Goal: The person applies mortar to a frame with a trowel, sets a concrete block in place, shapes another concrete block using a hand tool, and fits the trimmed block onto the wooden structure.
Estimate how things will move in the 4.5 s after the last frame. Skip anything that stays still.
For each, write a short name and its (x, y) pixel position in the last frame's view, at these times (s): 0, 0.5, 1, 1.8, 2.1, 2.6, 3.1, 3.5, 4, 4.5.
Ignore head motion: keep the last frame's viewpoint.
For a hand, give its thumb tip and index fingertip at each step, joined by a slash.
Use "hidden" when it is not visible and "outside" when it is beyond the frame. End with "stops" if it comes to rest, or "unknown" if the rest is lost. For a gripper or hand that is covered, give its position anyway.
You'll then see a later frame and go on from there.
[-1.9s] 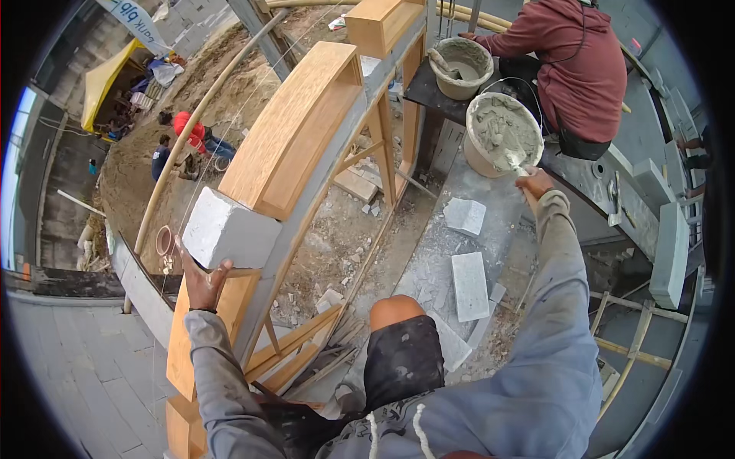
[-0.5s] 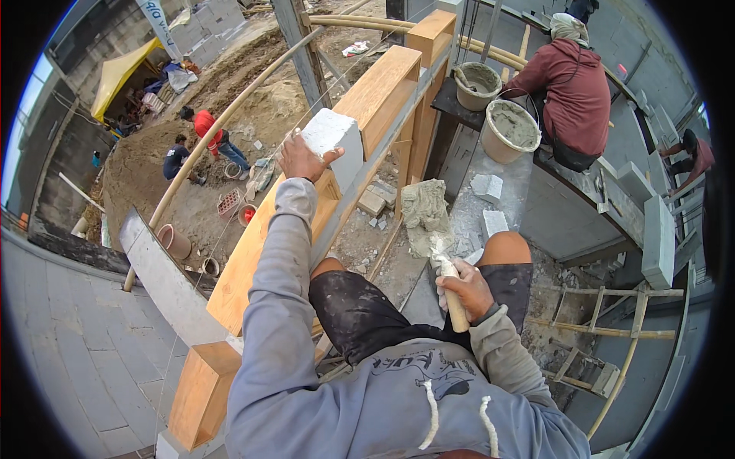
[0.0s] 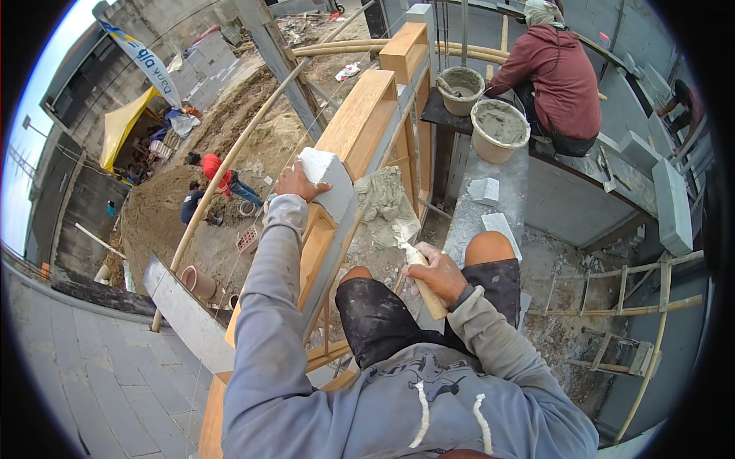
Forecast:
light gray concrete block: (327, 180) (327, 174) (316, 141) (376, 275) (384, 287) (391, 290) (395, 287) (399, 289) (403, 288) (407, 285)
trowel with wooden handle: (401, 235) (406, 252) (412, 246) (360, 215) (350, 221) (347, 212) (355, 198) (376, 218) (362, 191) (362, 171)
left hand: (329, 188)/(296, 162) (324, 186)/(299, 156) (308, 152)/(280, 112) (382, 314)/(365, 277) (391, 321)/(373, 287) (402, 320)/(390, 287) (405, 316)/(395, 283) (410, 316)/(401, 283) (413, 317)/(405, 286) (416, 314)/(408, 284)
right hand: (406, 270)/(407, 256) (408, 278)/(410, 271) (415, 270)/(417, 264) (376, 239)/(377, 225) (365, 247)/(364, 232) (361, 241)/(358, 225) (373, 234)/(373, 221) (392, 230)/(396, 223) (380, 191)/(383, 193) (383, 170)/(382, 173)

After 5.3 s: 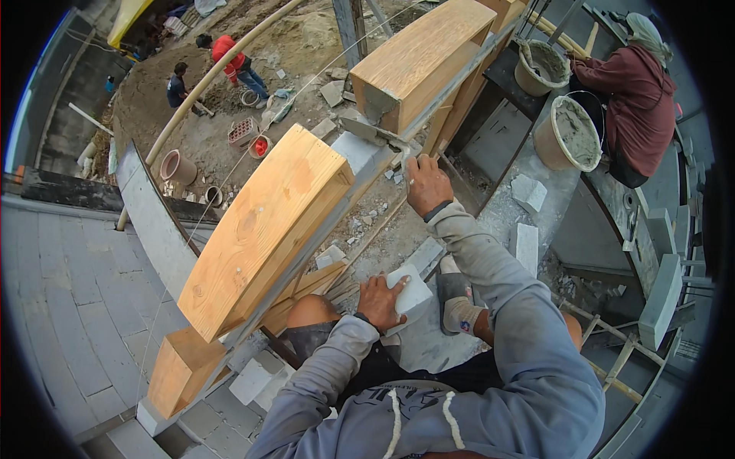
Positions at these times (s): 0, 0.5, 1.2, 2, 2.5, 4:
light gray concrete block: (409, 290) (407, 292) (409, 292) (407, 290) (402, 290) (400, 211)
trowel with wooden handle: (390, 141) (385, 165) (386, 156) (394, 164) (385, 159) (573, 144)
left hand: (401, 318)/(405, 277) (399, 317)/(403, 277) (402, 316)/(407, 276) (400, 314)/(402, 273) (395, 314)/(398, 272) (405, 265)/(359, 181)
right hand: (412, 181)/(411, 167) (410, 198)/(411, 186) (410, 195)/(411, 182) (419, 209)/(423, 195) (402, 202)/(408, 187) (488, 164)/(484, 158)

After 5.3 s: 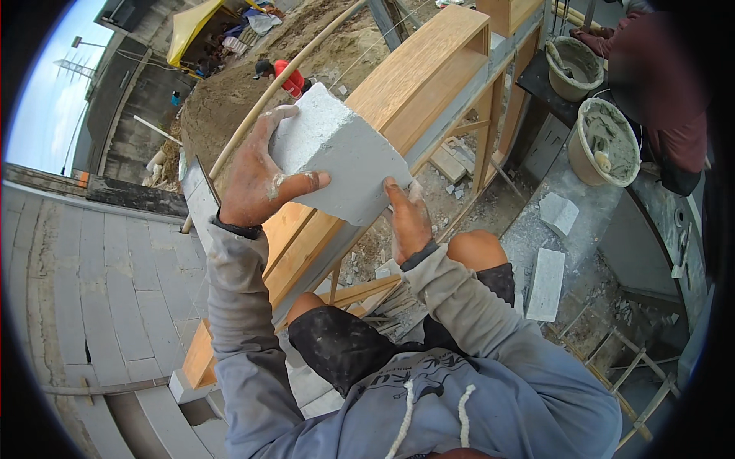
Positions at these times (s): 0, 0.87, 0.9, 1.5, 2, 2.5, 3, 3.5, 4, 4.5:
left hand: (327, 184)/(297, 114) (326, 172)/(296, 124) (326, 172)/(296, 124) (325, 171)/(301, 125) (331, 173)/(303, 125) (303, 201)/(274, 184) (305, 155)/(285, 157) (312, 158)/(294, 156) (310, 159)/(308, 159) (313, 161)/(307, 162)
right hand: (390, 179)/(391, 172) (364, 163)/(378, 172) (362, 163)/(379, 173) (358, 165)/(381, 174) (364, 165)/(384, 173) (386, 153)/(410, 150) (384, 146)/(392, 157) (377, 155)/(382, 169) stops

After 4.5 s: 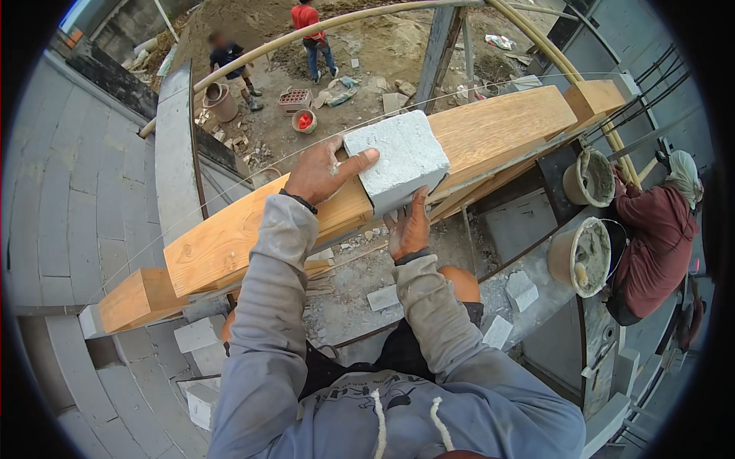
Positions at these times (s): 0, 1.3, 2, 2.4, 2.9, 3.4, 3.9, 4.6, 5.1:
light gray concrete block: (397, 160) (386, 159) (379, 159) (376, 159) (375, 160) (359, 154) (365, 175) (379, 174) (386, 164)
left hand: (370, 157)/(347, 146) (366, 153)/(349, 148) (361, 149)/(348, 142) (353, 148)/(339, 140) (351, 146)/(342, 140) (320, 134)/(317, 127) (358, 154)/(349, 139) (360, 150)/(347, 141) (370, 150)/(347, 144)
right hand: (428, 190)/(411, 185) (416, 192)/(396, 183) (404, 186)/(402, 199) (400, 185)/(401, 198) (403, 184)/(401, 196) (396, 178)/(402, 196) (424, 89)/(411, 140) (364, 103)/(354, 114) (405, 87)/(414, 125)

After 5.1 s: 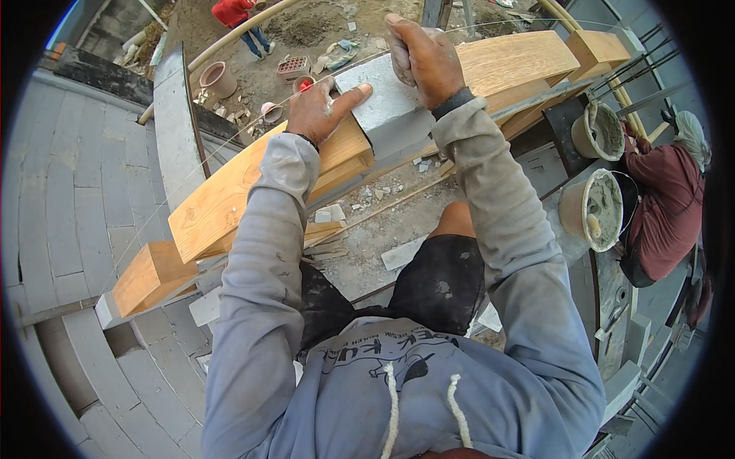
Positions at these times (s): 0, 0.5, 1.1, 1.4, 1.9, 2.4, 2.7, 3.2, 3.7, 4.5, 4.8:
light gray concrete block: (382, 106) (391, 102) (391, 100) (391, 100) (392, 101) (397, 108) (417, 130) (424, 135) (424, 142) (389, 110) (396, 110)
left hand: (363, 92)/(341, 91) (371, 92)/(340, 96) (373, 87)/(338, 99) (365, 86)/(345, 98) (377, 116)/(339, 101) (385, 204)/(409, 210) (389, 190)/(403, 173) (412, 209)/(419, 197) (428, 207)/(426, 200) (372, 122)/(357, 138) (370, 124)/(355, 143)
right hand: (390, 23)/(403, 59) (427, 92)/(433, 80) (436, 72)/(430, 72) (437, 72)/(433, 73) (424, 90)/(444, 79) (402, 136)/(434, 82) (403, 136)/(433, 79) (405, 136)/(432, 78) (403, 140)/(428, 79) (391, 140)/(423, 78) (360, 100)/(371, 76)

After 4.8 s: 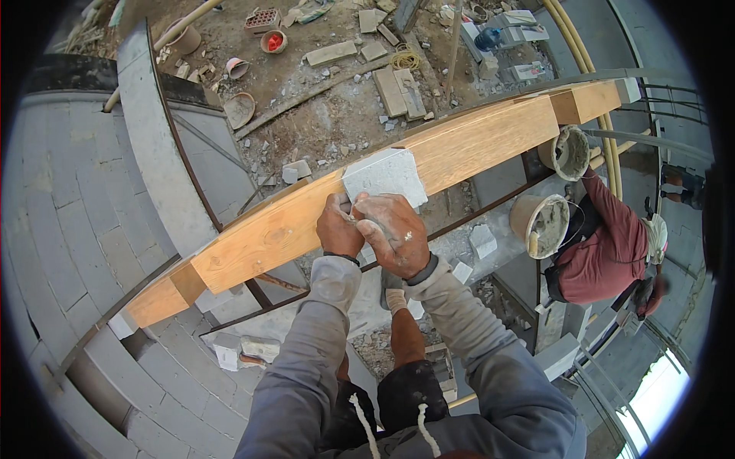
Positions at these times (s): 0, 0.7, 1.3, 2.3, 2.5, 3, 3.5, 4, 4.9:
light gray concrete block: (385, 180) (374, 168) (373, 163) (385, 159) (384, 159) (387, 166) (407, 164) (379, 196) (370, 209)
left hand: (364, 196)/(349, 204) (365, 203)/(353, 205) (361, 206)/(353, 209) (359, 205)/(353, 213) (354, 205)/(352, 213) (355, 203)/(348, 205) (351, 207)/(347, 206) (337, 208)/(327, 205) (219, 336)/(221, 331)
right hand: (366, 217)/(375, 193) (376, 187)/(377, 217) (387, 224)/(391, 244) (373, 198)/(374, 217) (370, 200)/(372, 220) (375, 207)/(371, 225) (362, 194)/(363, 212) (437, 285)/(445, 295) (444, 398)/(445, 401)

